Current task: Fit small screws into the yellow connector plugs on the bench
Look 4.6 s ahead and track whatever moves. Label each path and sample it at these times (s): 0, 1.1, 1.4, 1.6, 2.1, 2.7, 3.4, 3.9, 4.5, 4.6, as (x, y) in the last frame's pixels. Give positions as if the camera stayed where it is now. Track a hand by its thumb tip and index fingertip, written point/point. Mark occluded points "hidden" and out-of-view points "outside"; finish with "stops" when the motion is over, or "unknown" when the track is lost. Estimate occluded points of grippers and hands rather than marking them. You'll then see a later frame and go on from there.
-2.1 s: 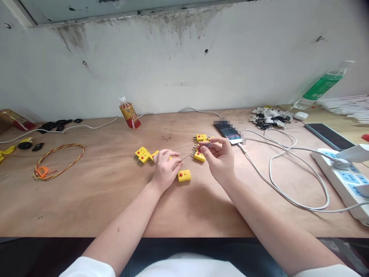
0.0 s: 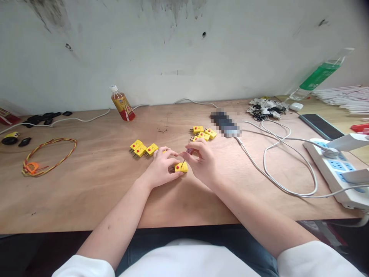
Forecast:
small thin screwdriver: (186, 155) (184, 156) (184, 155) (199, 138) (206, 136) (189, 135) (173, 130) (194, 141) (190, 150) (190, 151)
yellow connector plug: (181, 167) (181, 168) (181, 168) (179, 165) (168, 154) hidden hidden hidden hidden hidden
yellow connector plug: (196, 149) (196, 149) (196, 149) (196, 149) (196, 149) (183, 161) stops
left hand: (182, 173)/(181, 167) (182, 172)/(180, 168) (182, 173)/(180, 168) (181, 171)/(178, 166) (171, 158)/(167, 156) (181, 165)/(181, 162) (181, 169)/(179, 165) (180, 152)/(181, 148) (182, 155)/(184, 157) (184, 157)/(185, 158)
right hand: (184, 153)/(184, 148) (184, 155)/(184, 148) (182, 155)/(183, 149) (201, 142)/(205, 135) (204, 134)/(207, 128) (194, 130)/(197, 126) (175, 129)/(176, 127) (204, 138)/(209, 134) (194, 153)/(191, 143) (194, 152)/(191, 142)

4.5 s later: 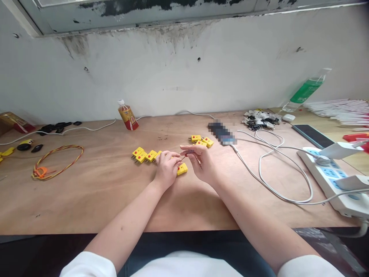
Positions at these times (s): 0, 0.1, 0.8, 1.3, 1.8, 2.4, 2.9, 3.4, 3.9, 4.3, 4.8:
small thin screwdriver: (186, 155) (187, 156) (188, 156) (188, 157) (190, 157) (187, 156) (189, 156) (191, 142) (170, 130) (173, 130) (196, 146)
yellow connector plug: (182, 168) (182, 168) (185, 169) (186, 169) (186, 169) (186, 169) (186, 169) (180, 168) (175, 163) (174, 163) hidden
left hand: (180, 161)/(183, 163) (182, 162)/(184, 164) (186, 173)/(184, 170) (186, 173)/(184, 170) (186, 173)/(184, 170) (186, 173)/(183, 170) (186, 173)/(183, 170) (183, 172)/(179, 166) (176, 167)/(175, 162) (176, 166)/(175, 160) (185, 161)/(185, 158)
right hand: (190, 157)/(187, 148) (191, 157)/(188, 148) (189, 155)/(188, 146) (191, 156)/(186, 150) (190, 156)/(190, 155) (189, 155)/(185, 151) (188, 154)/(187, 153) (194, 138)/(198, 131) (172, 126)/(172, 123) (174, 127)/(177, 122) (203, 143)/(207, 137)

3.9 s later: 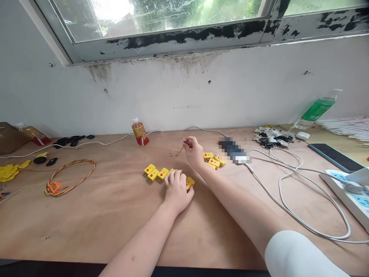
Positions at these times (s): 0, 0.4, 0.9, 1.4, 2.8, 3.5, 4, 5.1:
small thin screwdriver: (184, 147) (188, 148) (215, 168) (218, 178) (225, 175) stops
yellow connector plug: (213, 164) (213, 164) (213, 164) (213, 164) (218, 189) stops
left hand: (191, 186)/(189, 181) (190, 185)/(189, 178) (200, 181)/(200, 178) (204, 185)/(206, 187) (215, 189)/(215, 187) (213, 189)/(215, 186) (213, 189)/(214, 187) (213, 189)/(213, 184)
right hand: (185, 144)/(186, 140) (189, 145)/(191, 140) (222, 165)/(226, 159) (218, 182)/(215, 172) (227, 172)/(230, 160) (226, 173)/(222, 163) (223, 174)/(222, 171) (221, 171)/(218, 162)

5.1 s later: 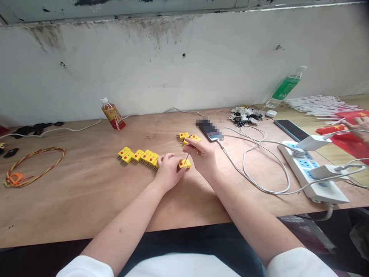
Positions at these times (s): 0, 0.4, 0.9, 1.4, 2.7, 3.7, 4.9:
small thin screwdriver: (189, 152) (185, 153) (189, 153) (201, 131) (189, 135) (185, 142) (188, 147)
yellow connector plug: (188, 141) (188, 141) (188, 141) (188, 141) (179, 158) (177, 158) (180, 158)
left hand: (184, 167)/(184, 162) (184, 169)/(184, 165) (185, 169)/(184, 166) (184, 168)/(182, 156) (178, 164)/(181, 159) (174, 159)/(170, 151) (176, 159)/(178, 161)
right hand: (188, 148)/(185, 140) (185, 150)/(180, 143) (186, 151)/(187, 144) (201, 134)/(204, 129) (191, 136)/(192, 133) (194, 138)/(194, 138) (189, 149)/(185, 147)

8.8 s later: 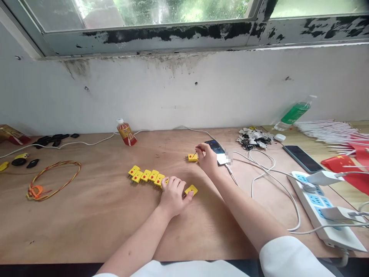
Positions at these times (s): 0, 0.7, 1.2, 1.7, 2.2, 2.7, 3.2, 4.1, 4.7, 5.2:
small thin screwdriver: (197, 152) (176, 151) (159, 152) (171, 156) (181, 166) (183, 168) (180, 168) (183, 163) stops
yellow connector plug: (193, 158) (180, 172) stops
left hand: (191, 191)/(187, 188) (174, 179)/(176, 178) (169, 177)/(171, 181) (168, 172)/(163, 166) (172, 175)/(173, 177) (175, 176)/(175, 179) (178, 176)/(179, 181) (182, 173)/(182, 171) (180, 176)/(181, 170) (179, 176)/(180, 171)
right hand: (198, 149)/(198, 146) (180, 148)/(181, 144) (160, 150)/(159, 148) (177, 150)/(180, 147) (189, 162)/(191, 159) (188, 165)/(188, 161) (183, 171)/(176, 164) (185, 160)/(182, 154) (185, 161)/(183, 155) (183, 159)/(181, 153)

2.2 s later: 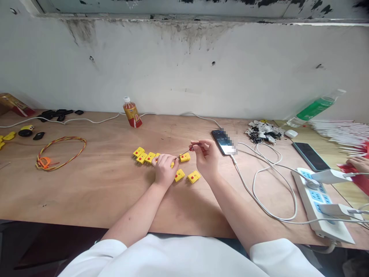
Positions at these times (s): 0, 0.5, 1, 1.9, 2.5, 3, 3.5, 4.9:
small thin screwdriver: (188, 150) (189, 152) (187, 151) (189, 148) (191, 148) (189, 146) (188, 144) (211, 136)
left hand: (176, 159)/(177, 161) (179, 160)/(178, 163) (182, 161)/(182, 165) (186, 159)/(185, 156) (183, 161)/(184, 155) stops
right hand: (196, 147)/(199, 144) (196, 149)/(196, 145) (190, 155)/(183, 147) (191, 145)/(189, 139) (191, 146)/(190, 140) (189, 143)/(188, 138) (189, 143)/(188, 139) (211, 132)/(215, 128)

